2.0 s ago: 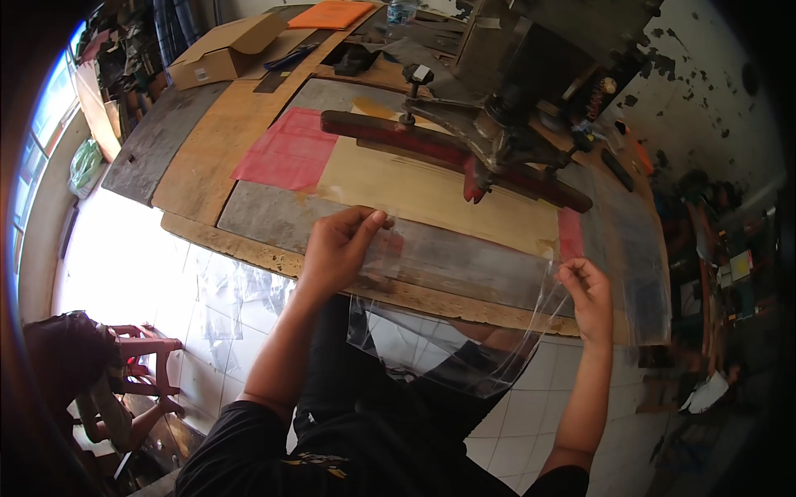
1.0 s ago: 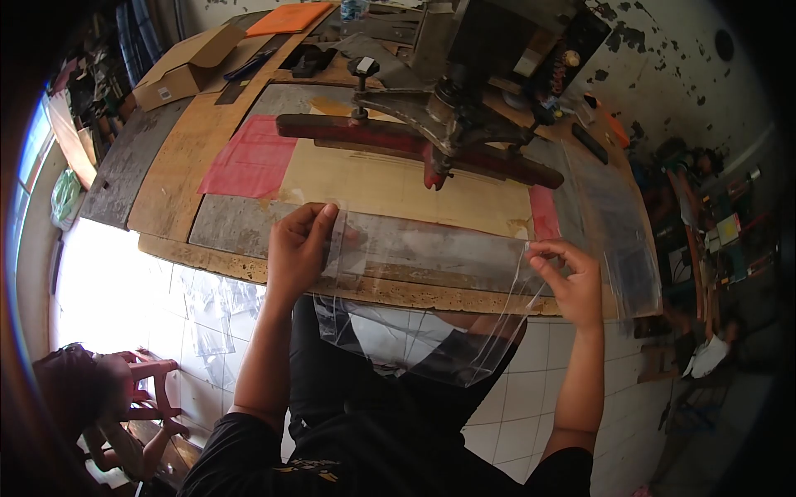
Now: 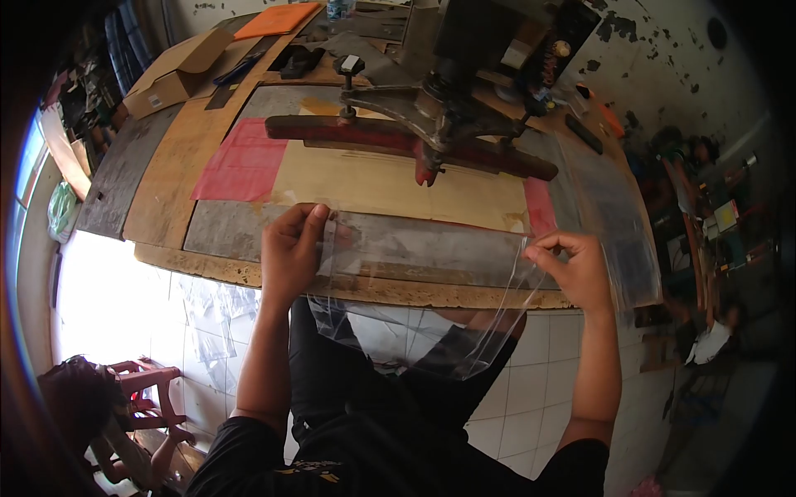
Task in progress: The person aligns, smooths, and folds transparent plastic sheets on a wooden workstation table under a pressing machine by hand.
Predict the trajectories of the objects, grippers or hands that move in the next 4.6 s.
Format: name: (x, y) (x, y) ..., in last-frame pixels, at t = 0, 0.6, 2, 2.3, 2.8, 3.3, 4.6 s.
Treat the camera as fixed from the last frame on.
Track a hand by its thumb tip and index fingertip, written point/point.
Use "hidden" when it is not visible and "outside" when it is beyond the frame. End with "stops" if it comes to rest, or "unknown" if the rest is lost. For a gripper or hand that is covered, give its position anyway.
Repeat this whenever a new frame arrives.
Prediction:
right hand: (530, 252)/(530, 253) (536, 240)/(536, 240) (538, 251)/(539, 239) (529, 253)/(529, 245) (526, 252)/(529, 246) (528, 247)/(529, 242) (519, 248)/(525, 251)

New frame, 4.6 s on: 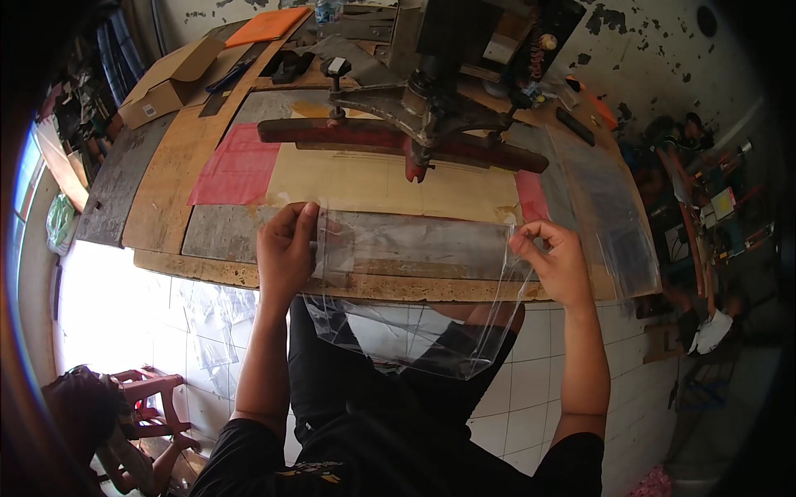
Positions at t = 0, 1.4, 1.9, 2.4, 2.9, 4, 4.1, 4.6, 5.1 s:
clear folded plastic sheet: (413, 291) (414, 302) (419, 291) (413, 264) (408, 256) (411, 245) stops
left hand: (311, 204)/(323, 212) (323, 273)/(326, 274) (311, 266)/(314, 266) (328, 166)/(319, 170) (327, 173)/(324, 172) (328, 166)/(329, 162) stops
right hand: (510, 240)/(517, 242) (510, 286)/(512, 284) (519, 276)/(518, 272) (481, 186)/(486, 190) (480, 187)/(486, 186) (492, 185)/(486, 177) (492, 184)/(486, 177) (495, 180)/(491, 171) (495, 181)/(490, 172)

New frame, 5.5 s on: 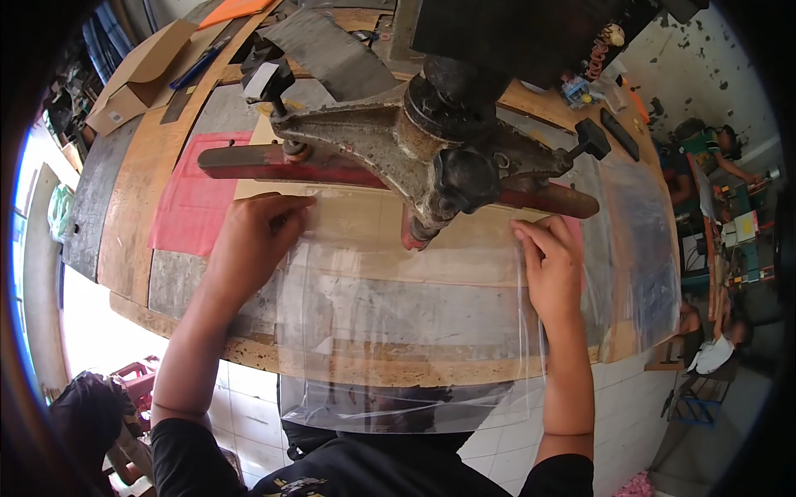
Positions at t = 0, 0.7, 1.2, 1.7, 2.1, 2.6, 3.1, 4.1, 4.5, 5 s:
clear folded plastic sheet: (408, 326) (408, 324) (403, 322) (397, 313) (399, 313) (402, 315) (407, 323) (411, 336) (409, 337) (406, 333)
left hand: (298, 216)/(308, 202) (295, 217)/(306, 200) (298, 216)/(300, 201) (299, 215)/(295, 204) (300, 215)/(298, 204) (299, 213)/(292, 214) (294, 221)/(298, 206) (271, 313)/(267, 291) stops
right hand: (526, 234)/(517, 221) (529, 242)/(516, 223) (525, 236)/(517, 222) (529, 237)/(517, 218) (530, 235)/(520, 219) (533, 236)/(524, 223) (535, 239)/(524, 221) (555, 305)/(557, 293) stops

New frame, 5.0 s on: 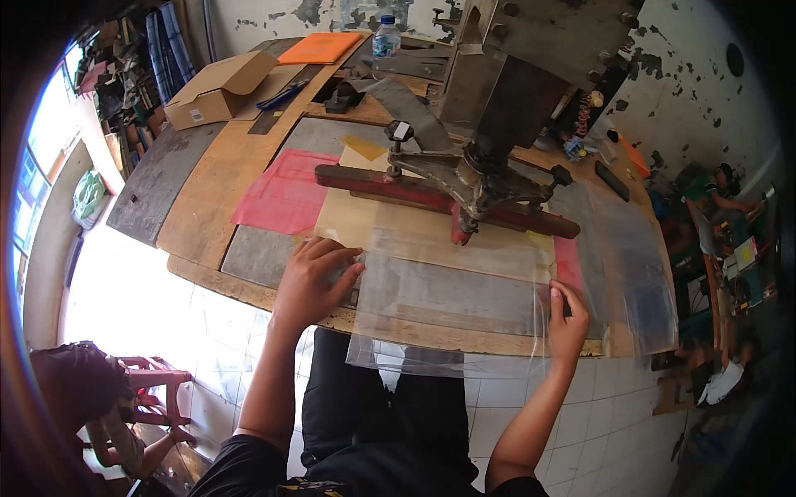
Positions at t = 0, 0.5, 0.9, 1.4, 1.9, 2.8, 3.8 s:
left hand: (359, 268)/(355, 255) (359, 267)/(354, 254) (359, 266)/(354, 254) (357, 266)/(353, 255) (356, 268)/(351, 255) (379, 228)/(386, 217) (374, 224)/(380, 215)
right hand: (555, 290)/(556, 284) (556, 289)/(556, 285) (557, 288)/(556, 285) (557, 289)/(556, 287) (556, 290)/(555, 288) (536, 248)/(534, 245) (533, 247)/(531, 242)

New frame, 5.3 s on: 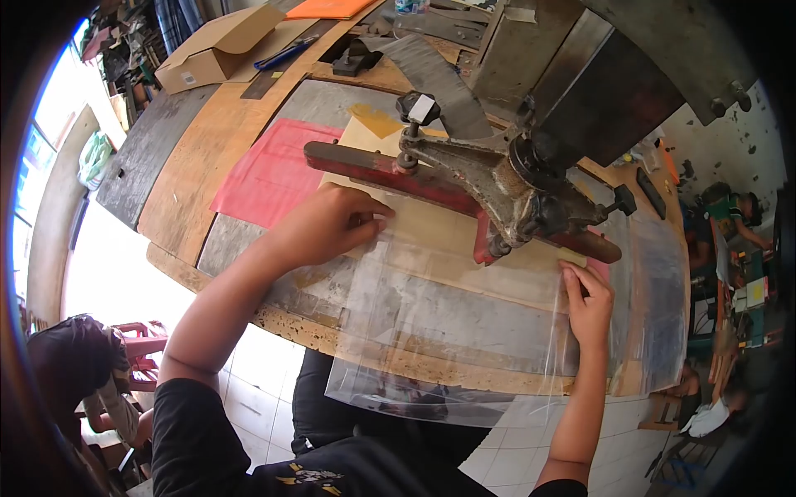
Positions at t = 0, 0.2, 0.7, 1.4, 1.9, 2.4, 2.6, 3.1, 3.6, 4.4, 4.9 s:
clear folded plastic sheet: (456, 323) (457, 322) (461, 324) (460, 324) (467, 322) (469, 325) (469, 325) (469, 325) (469, 325) (455, 345) (460, 364)
left hand: (377, 227)/(388, 218) (377, 227)/(387, 220) (377, 229)/(387, 219) (376, 225)/(385, 217) (369, 238)/(368, 234) unknown
right hand: (568, 270)/(566, 260) (569, 269)/(567, 259) (569, 269)/(568, 261) (567, 271)/(566, 261) (587, 280)/(585, 281) (623, 324)/(608, 318) (622, 323)/(608, 318) (621, 313)/(608, 316) (602, 280)/(599, 286) (583, 287)/(582, 282) (581, 357)/(584, 352)

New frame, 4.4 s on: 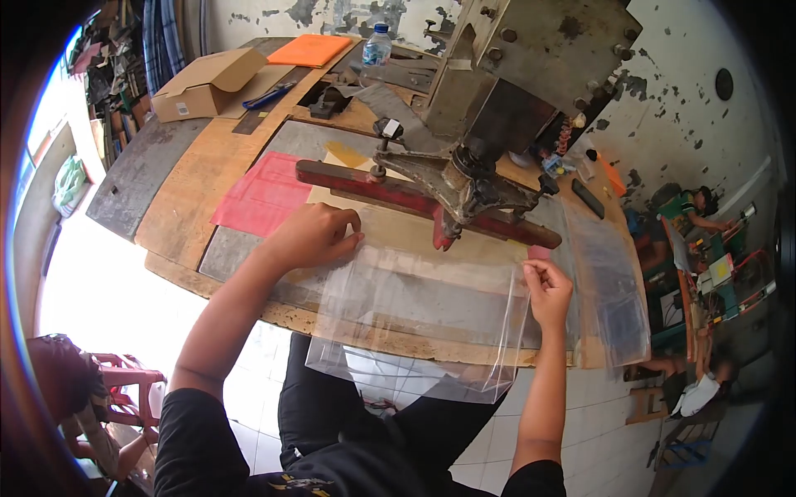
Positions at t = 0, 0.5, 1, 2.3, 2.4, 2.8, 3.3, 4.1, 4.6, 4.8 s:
clear folded plastic sheet: (425, 318) (431, 328) (431, 337) (426, 345) (429, 348) (430, 414) (418, 432) (418, 416) stops
left hand: (358, 239)/(352, 231) (352, 281)/(342, 233) (349, 276)/(334, 241) (343, 292)/(338, 285) (339, 306)/(333, 295) (364, 427)/(394, 377) (440, 412)/(445, 401) (442, 450)/(428, 430) (433, 444)/(416, 430) (433, 439)/(413, 425)
right hand: (525, 267)/(524, 264) (534, 321)/(536, 315) (533, 321)/(535, 314) (526, 328)/(546, 297) (525, 334)/(542, 304) (516, 399)/(536, 379) (481, 424)/(490, 415) (458, 438)/(454, 413) (451, 437)/(453, 417) (448, 433)/(455, 402)

